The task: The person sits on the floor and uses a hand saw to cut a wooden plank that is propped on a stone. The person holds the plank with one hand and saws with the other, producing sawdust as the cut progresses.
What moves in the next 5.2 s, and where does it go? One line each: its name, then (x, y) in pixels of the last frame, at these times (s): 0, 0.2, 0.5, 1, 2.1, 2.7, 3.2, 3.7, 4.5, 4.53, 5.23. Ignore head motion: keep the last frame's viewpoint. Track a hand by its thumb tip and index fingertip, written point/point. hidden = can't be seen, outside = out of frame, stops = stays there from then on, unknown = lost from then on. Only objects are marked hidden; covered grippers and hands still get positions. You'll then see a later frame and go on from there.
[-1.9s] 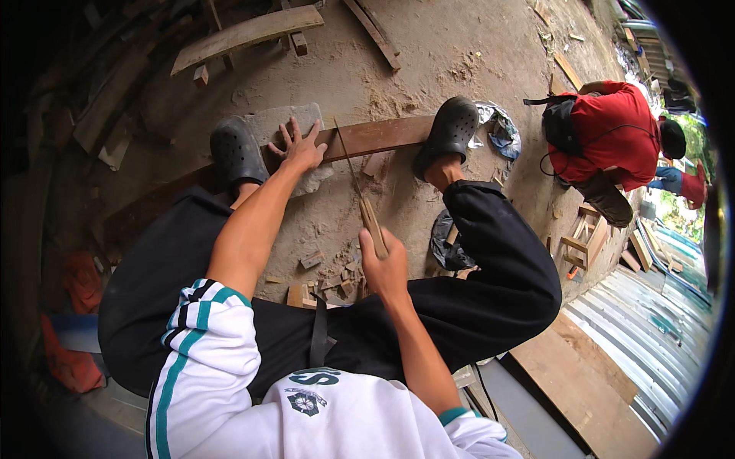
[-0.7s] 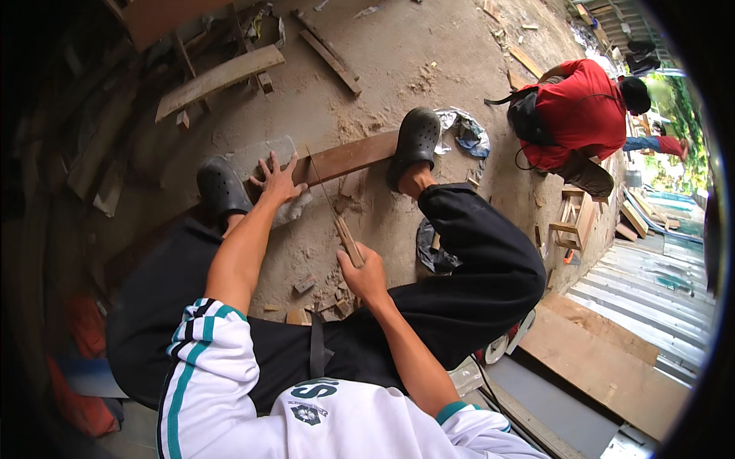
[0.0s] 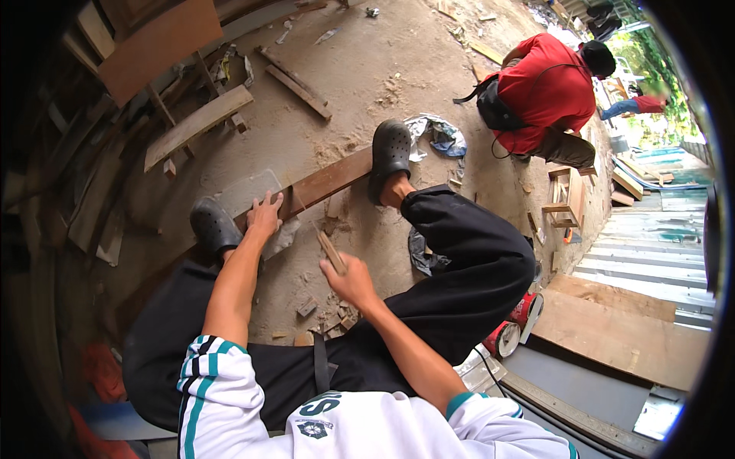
hand saw with wooden handle: (319, 233) (324, 227) (335, 252) (324, 226) (337, 254) (321, 219) (318, 224) (330, 241) (323, 225) (328, 240) (322, 218)
right hand: (324, 262)/(333, 268) (328, 253)/(336, 259) (343, 282)/(348, 285) (333, 249)/(338, 254) (347, 283)/(351, 288) (334, 251)/(339, 258) (323, 249)/(337, 261) (348, 258)/(350, 279) (339, 242)/(344, 264) (343, 250)/(347, 272) (336, 242)/(341, 264)

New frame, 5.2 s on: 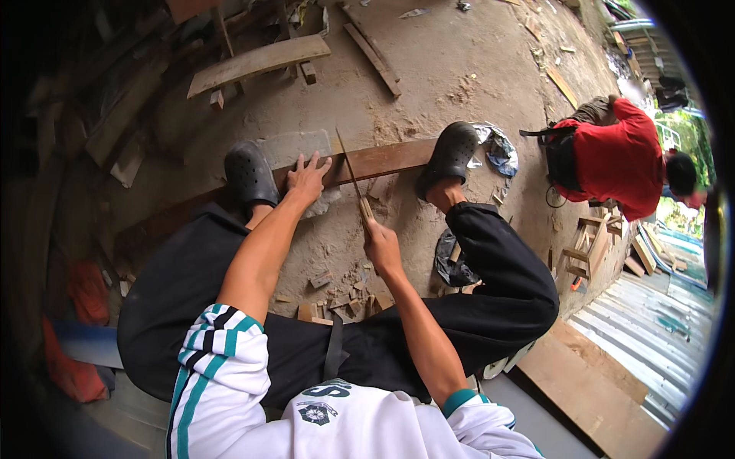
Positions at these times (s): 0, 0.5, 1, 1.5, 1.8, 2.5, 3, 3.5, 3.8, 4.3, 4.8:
hand saw with wooden handle: (362, 199) (358, 225) (360, 233) (363, 216) (362, 235) (356, 206) (366, 248) (400, 245) (433, 229) (425, 229) (414, 228)
left hand: (318, 190)/(328, 161) (313, 195)/(318, 163) stops
right hand: (370, 227)/(369, 250) (367, 239)/(365, 262) (370, 245)/(368, 269) (369, 232)/(366, 255) (366, 248)/(364, 270) (363, 224)/(362, 248) (373, 261)/(372, 285) (415, 267)/(409, 288) (444, 256)/(435, 277) (432, 256)/(425, 277) (409, 261)/(409, 273)

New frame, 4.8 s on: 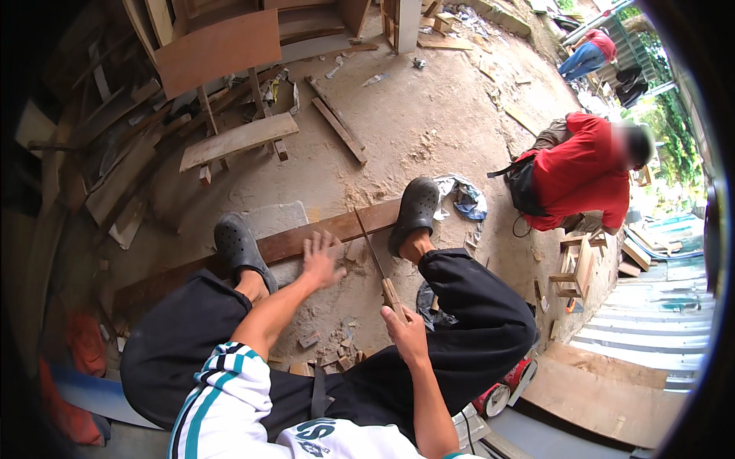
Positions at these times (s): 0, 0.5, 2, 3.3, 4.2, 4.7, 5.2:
hand saw with wooden handle: (385, 280) (364, 271) (347, 287) (339, 268) (346, 291) (341, 274) (339, 267)
left hand: (340, 269)/(334, 241) (319, 291)/(333, 270) (301, 254)/(301, 223) (297, 255)/(300, 225) (296, 254)/(299, 226) (299, 254)/(300, 225) (303, 254)/(302, 224)
right hand: (383, 309)/(386, 321) (370, 308)/(373, 311) (350, 311)/(360, 324) (345, 299)/(352, 308) (350, 317)/(355, 322) (343, 300)/(350, 310) (353, 290)/(353, 310)

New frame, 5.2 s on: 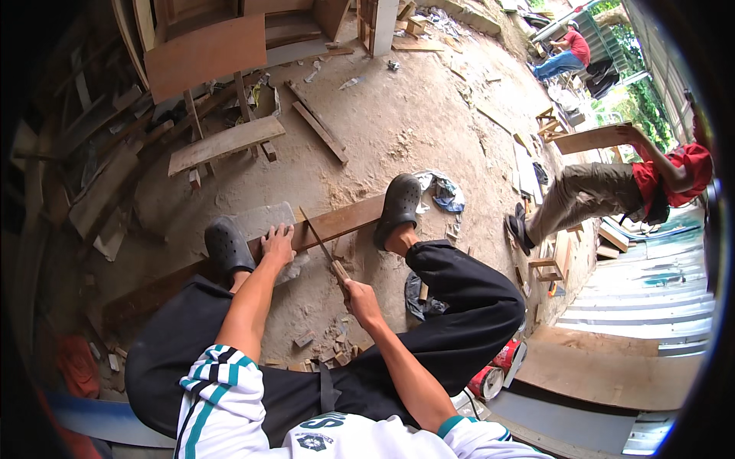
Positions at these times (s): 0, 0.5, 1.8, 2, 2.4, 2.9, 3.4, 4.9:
hand saw with wooden handle: (334, 263) (338, 275) (337, 269) (337, 281) (342, 287) (342, 286) (336, 266) (332, 262)
right hand: (349, 284)/(350, 303) (353, 291)/(351, 308) (351, 290)/(351, 308) (350, 296)/(351, 315) (350, 315)/(354, 316) (356, 302)/(355, 320) (351, 290)/(354, 308) (348, 289)/(349, 306)

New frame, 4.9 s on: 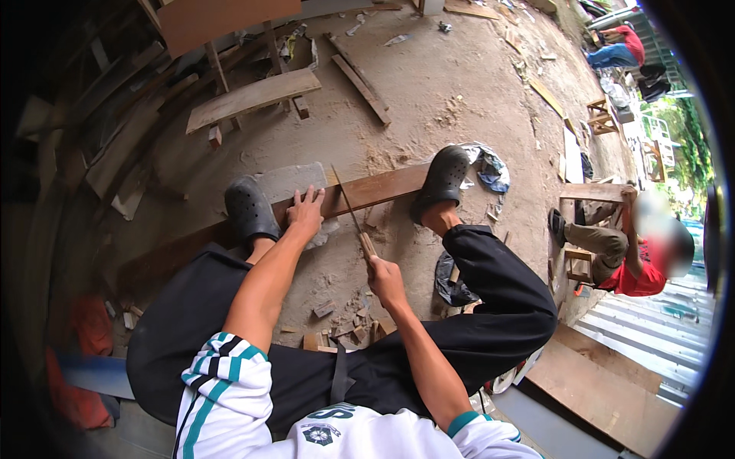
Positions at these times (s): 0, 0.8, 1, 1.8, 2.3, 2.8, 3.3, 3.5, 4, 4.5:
hand saw with wooden handle: (363, 234) (366, 245) (370, 260) (373, 254) (363, 234) (367, 257) (376, 268) (364, 235) (368, 260) (372, 271)
right hand: (377, 265)/(376, 284) (382, 275)/(380, 294) (383, 281)/(383, 300) (387, 277)/(386, 298) (379, 265)/(377, 284) (380, 279)/(381, 299) (390, 289)/(388, 308) (378, 264)/(376, 283) (383, 286)/(384, 306) (382, 289)/(383, 310)

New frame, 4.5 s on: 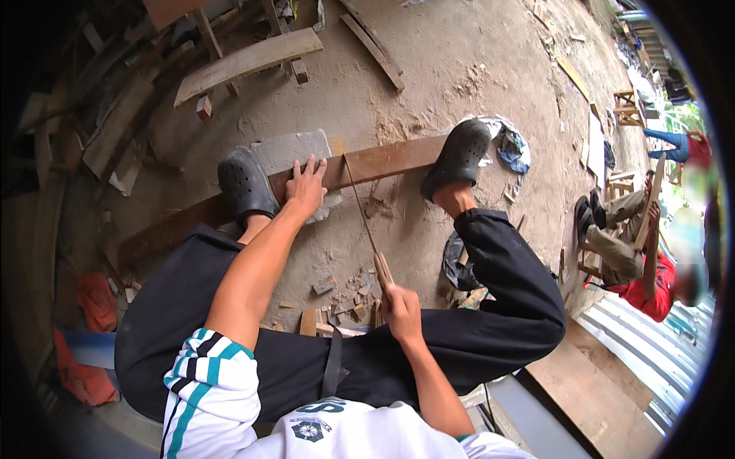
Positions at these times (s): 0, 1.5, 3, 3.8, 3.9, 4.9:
hand saw with wooden handle: (378, 255) (443, 269) (384, 233) (382, 250) (383, 250) (371, 225)
left hand: (324, 192)/(324, 159) (357, 181)/(332, 147) (331, 188)/(315, 151) (333, 188)/(317, 152) (333, 188)/(317, 152) (327, 186)/(311, 149)
right hand: (387, 276)/(386, 297) (460, 296)/(445, 316) (389, 267)/(396, 280) (383, 274)/(384, 288) (385, 282)/(386, 296) (370, 262)/(372, 271)

